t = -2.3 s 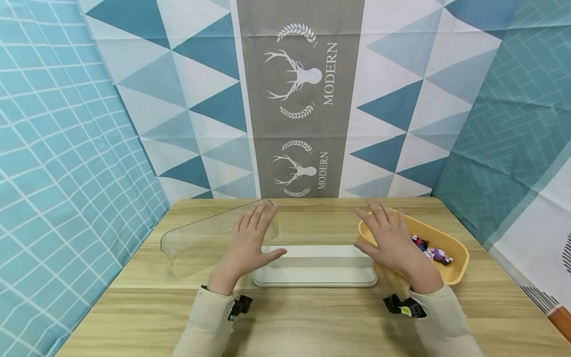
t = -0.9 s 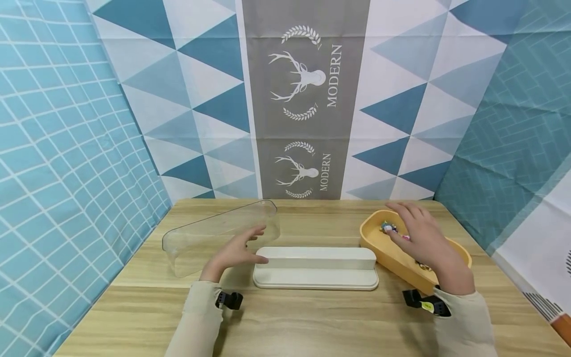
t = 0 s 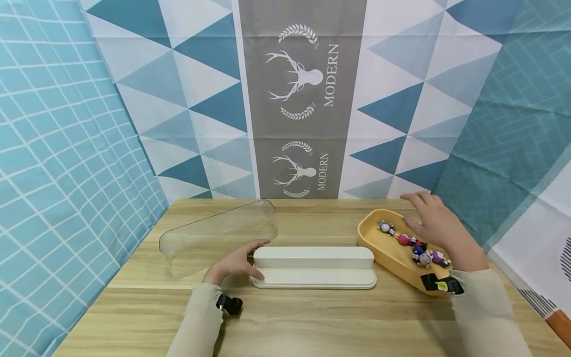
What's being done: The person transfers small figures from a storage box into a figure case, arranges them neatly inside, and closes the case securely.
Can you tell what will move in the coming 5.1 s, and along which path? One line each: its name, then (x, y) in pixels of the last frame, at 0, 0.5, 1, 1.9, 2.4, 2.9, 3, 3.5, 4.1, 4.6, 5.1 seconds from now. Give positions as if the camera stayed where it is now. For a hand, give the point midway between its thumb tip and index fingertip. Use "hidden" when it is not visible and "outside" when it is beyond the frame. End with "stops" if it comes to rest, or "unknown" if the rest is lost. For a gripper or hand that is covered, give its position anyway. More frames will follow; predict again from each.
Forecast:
small figure with teal hat: (385, 227) (385, 227) (385, 227) (385, 227) (387, 229) (387, 230) (388, 229) (388, 219) (390, 202) (384, 196) (369, 192)
right hand: (400, 209) (399, 211) (391, 222) (383, 227) (385, 226) (386, 226) (386, 226) (385, 221) (389, 205) (383, 194) (369, 190)

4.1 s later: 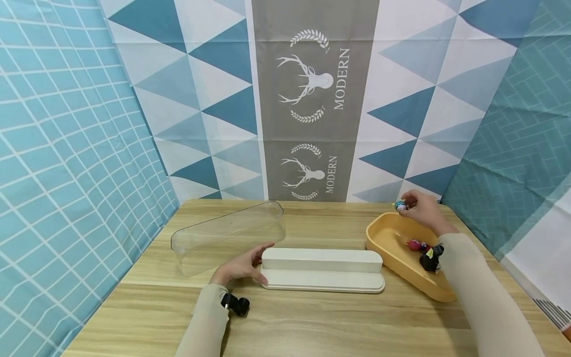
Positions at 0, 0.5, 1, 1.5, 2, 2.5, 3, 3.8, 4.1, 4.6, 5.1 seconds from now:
small figure with teal hat: (400, 205) (393, 198) (379, 195) (363, 197) (348, 208) (332, 224) (318, 244) (298, 267) (293, 270) stops
right hand: (399, 208) (393, 198) (378, 193) (363, 197) (348, 209) (332, 227) (315, 247) (294, 271) (288, 276) stops

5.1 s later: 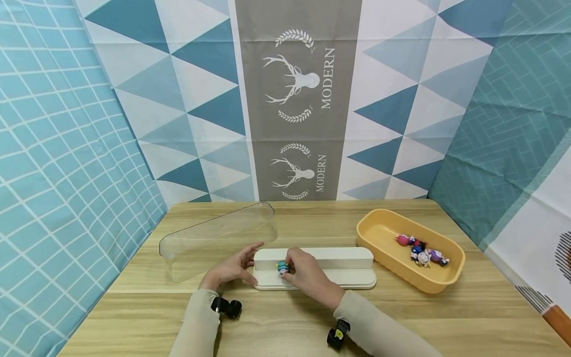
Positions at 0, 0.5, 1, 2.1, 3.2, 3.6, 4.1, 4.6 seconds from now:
right hand: (279, 274) (281, 274) (283, 271) (295, 265) (335, 234) (349, 228) (369, 228) (383, 231)

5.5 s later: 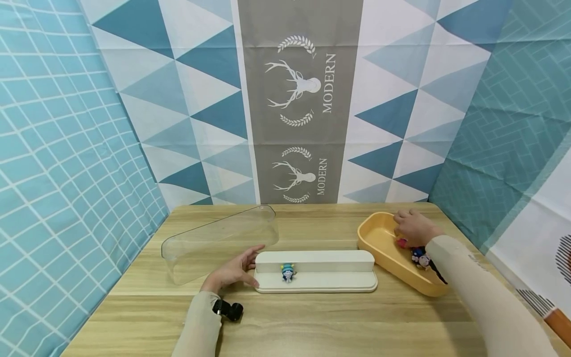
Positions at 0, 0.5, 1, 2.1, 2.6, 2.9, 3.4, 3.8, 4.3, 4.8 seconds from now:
small figure with pink hat: (403, 243) (402, 240) (396, 233) (385, 205) (376, 203) (368, 210) (354, 221) (343, 235) (334, 247) (323, 259)
right hand: (400, 243) (399, 242) (393, 238) (381, 209) (369, 204) (361, 211) (346, 221) (334, 233) (325, 245) (314, 257)

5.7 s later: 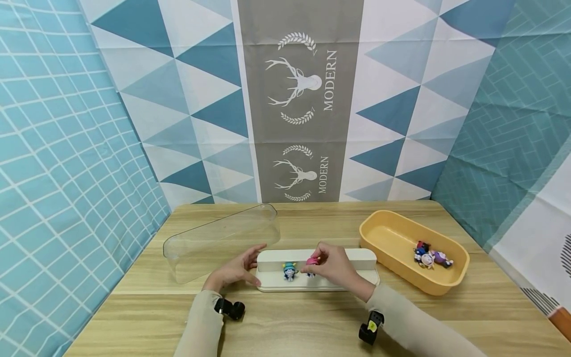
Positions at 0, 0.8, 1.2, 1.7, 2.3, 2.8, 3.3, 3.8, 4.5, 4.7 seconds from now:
right hand: (302, 269) (301, 277) (299, 279) (301, 276) (304, 275) (306, 274) (310, 273) (311, 273) (314, 270) (314, 270)

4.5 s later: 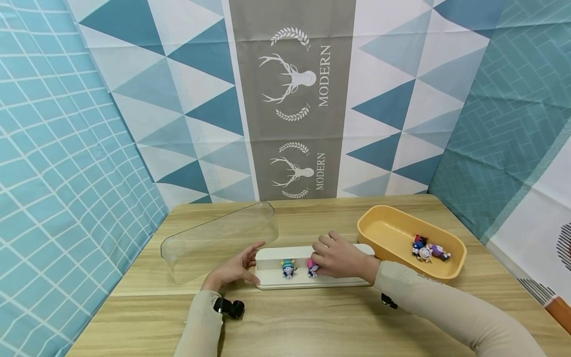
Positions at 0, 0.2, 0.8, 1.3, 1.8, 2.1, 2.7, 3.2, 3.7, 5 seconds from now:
right hand: (312, 267) (312, 267) (325, 257) (341, 248) (360, 238) (375, 235) (397, 242) (409, 251) (421, 259) (421, 257)

